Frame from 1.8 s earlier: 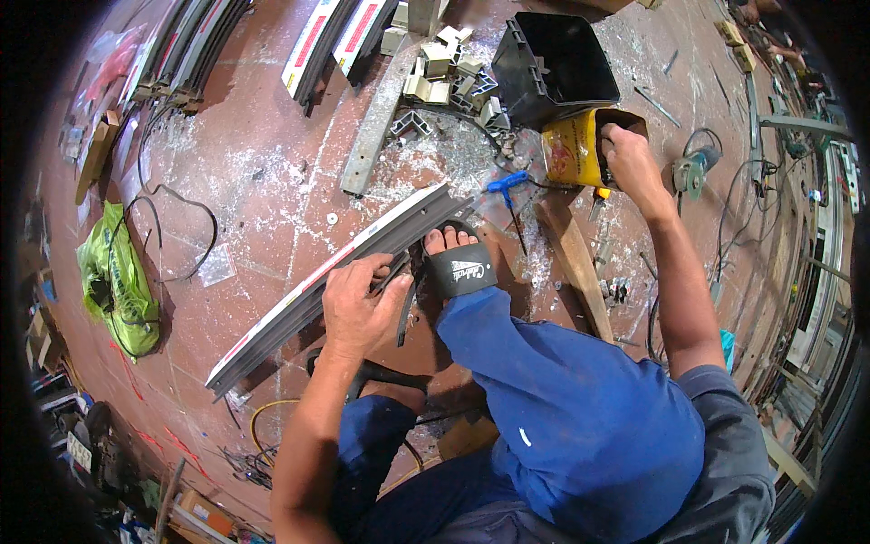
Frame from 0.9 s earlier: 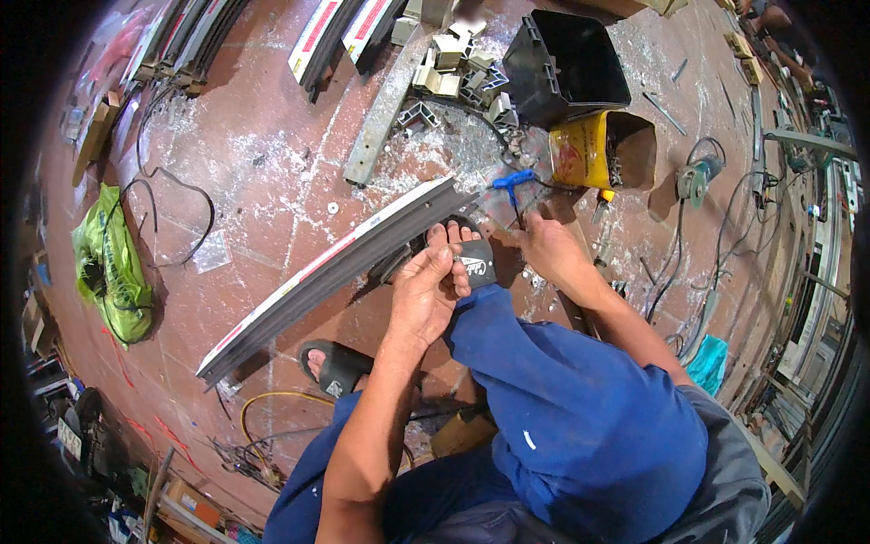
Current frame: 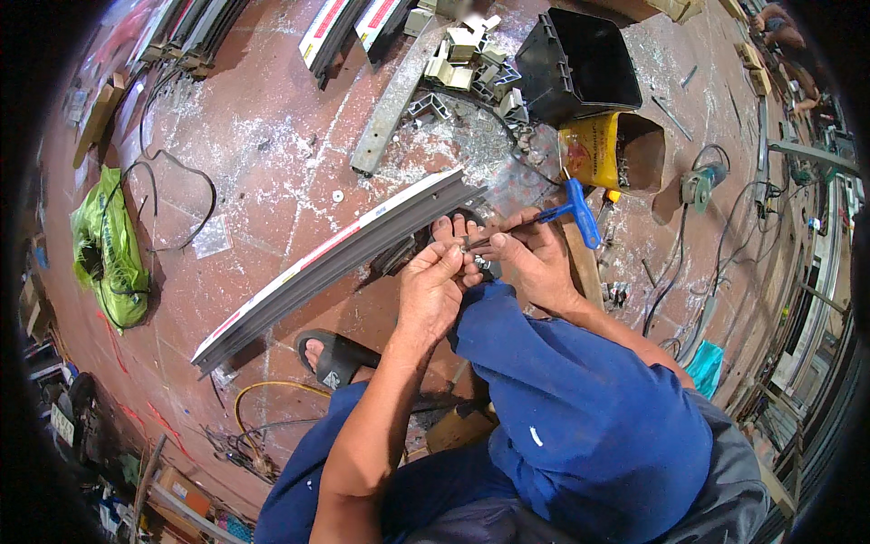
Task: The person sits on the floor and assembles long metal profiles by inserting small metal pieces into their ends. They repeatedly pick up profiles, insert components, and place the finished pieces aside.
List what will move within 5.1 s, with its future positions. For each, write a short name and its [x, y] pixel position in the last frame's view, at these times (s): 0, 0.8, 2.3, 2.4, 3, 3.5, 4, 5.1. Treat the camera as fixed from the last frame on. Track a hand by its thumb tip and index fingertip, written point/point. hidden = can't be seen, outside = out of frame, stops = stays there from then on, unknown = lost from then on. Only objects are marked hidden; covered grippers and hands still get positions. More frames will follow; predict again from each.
long grey aluminium profile with white label film: [324, 262] [324, 262] [288, 282] [289, 283] [281, 282] [273, 287] [268, 286] [192, 162]
blue T-handle hex key: [571, 211] [565, 216] [467, 179] [457, 182] [466, 178] [431, 180] [422, 160] [366, 94]
left hand: [453, 248]/[461, 243] [455, 249]/[442, 246] [369, 250]/[355, 220] [369, 246]/[356, 217] [371, 237]/[354, 214] [370, 239]/[355, 215] [362, 243]/[348, 217] [231, 260]/[225, 239]
right hand: [499, 237]/[501, 223] [493, 231]/[488, 230] [444, 194]/[435, 186] [439, 195]/[436, 191] [430, 189]/[431, 181] [438, 191]/[423, 177] [419, 186]/[424, 171] [398, 105]/[413, 105]

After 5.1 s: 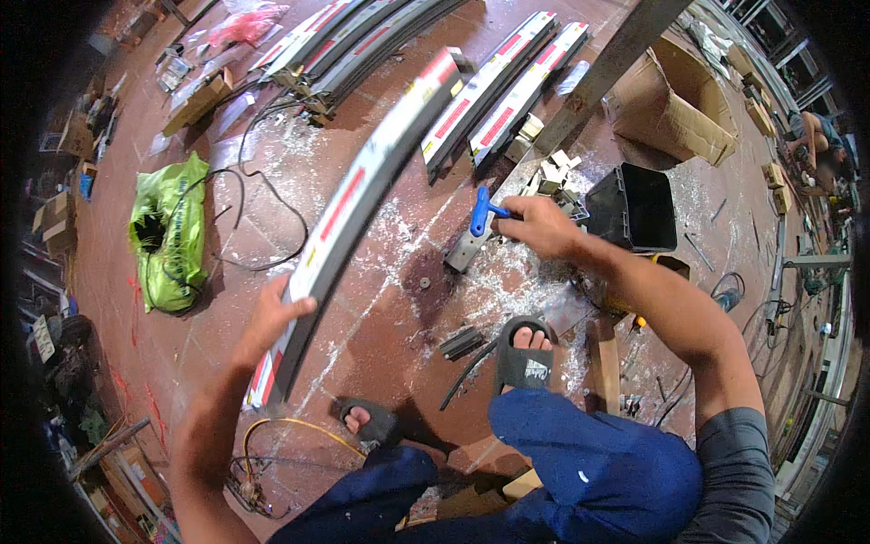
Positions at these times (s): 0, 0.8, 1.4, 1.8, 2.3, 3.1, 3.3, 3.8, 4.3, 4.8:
long grey aluminium profile with white label film: [347, 214] [435, 8] [464, 72] stops
long grey aluminium profile with white label film: [483, 88] [483, 88] [446, 96] [309, 162] [434, 346] [427, 362] [447, 362] [432, 371] stops
blue T-handle hex key: [485, 211] [563, 279] [549, 274] [534, 292] [539, 293] [551, 294] stops
left hand: [317, 303]/[307, 281] [406, 91]/[380, 72] [428, 123]/[405, 116] [276, 241]/[262, 217] [289, 438]/[278, 401] [380, 400]/[371, 348] [464, 382]/[458, 326] [462, 374]/[446, 334] stops
right hand: [499, 223]/[507, 224] [565, 298]/[564, 303] [552, 291]/[557, 299] [536, 314]/[555, 314] [542, 298]/[519, 291] [627, 203]/[627, 206] [606, 225]/[605, 226] [625, 215]/[628, 211] [659, 204]/[657, 207] [670, 204]/[667, 205]

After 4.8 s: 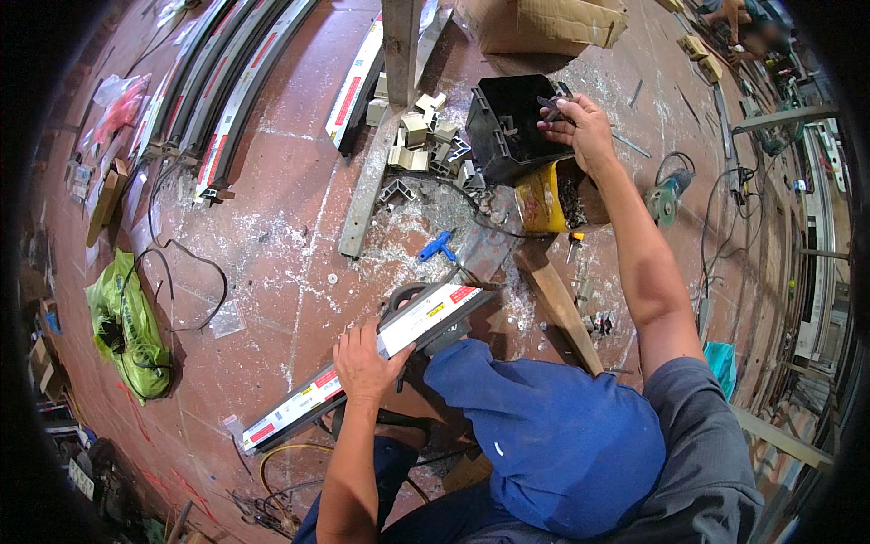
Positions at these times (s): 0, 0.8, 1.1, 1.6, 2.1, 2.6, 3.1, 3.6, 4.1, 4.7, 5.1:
small flat metal corner piece: [551, 107] [549, 103] [550, 101] [548, 102] [507, 252] [499, 284] [491, 293] [489, 298] [487, 297] hidden hidden
left hand: [409, 347]/[373, 320] [409, 346]/[374, 320] [409, 347]/[374, 319] [410, 347]/[374, 320] [409, 345]/[374, 323] [407, 346]/[371, 321] [400, 356]/[368, 336] [405, 359]/[369, 341] [395, 365]/[368, 342] [400, 368]/[367, 339] [401, 370]/[376, 341]
right hand: [558, 101]/[556, 103] [550, 102]/[544, 104] [547, 102]/[544, 107] [548, 102]/[543, 99] [510, 253]/[506, 254] [505, 271]/[509, 275] [495, 282]/[500, 279] [493, 289]/[496, 290] [492, 293]/[492, 292] [521, 187]/[524, 176] [496, 154]/[491, 146]

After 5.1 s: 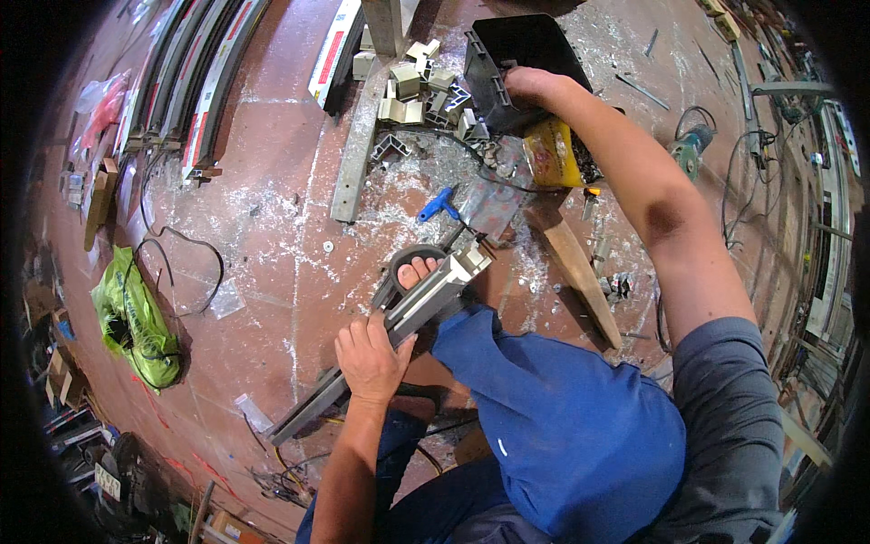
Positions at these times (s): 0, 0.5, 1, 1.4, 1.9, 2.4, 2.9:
small flat metal corner piece: hidden [545, 68] [513, 150] [508, 172] [492, 204] [472, 234] [476, 227]
right hand: [504, 102]/[499, 94] [553, 55]/[550, 60] [522, 137]/[524, 134] [507, 179]/[507, 163] [496, 210]/[499, 208] [481, 243]/[480, 242] [481, 225]/[483, 227]

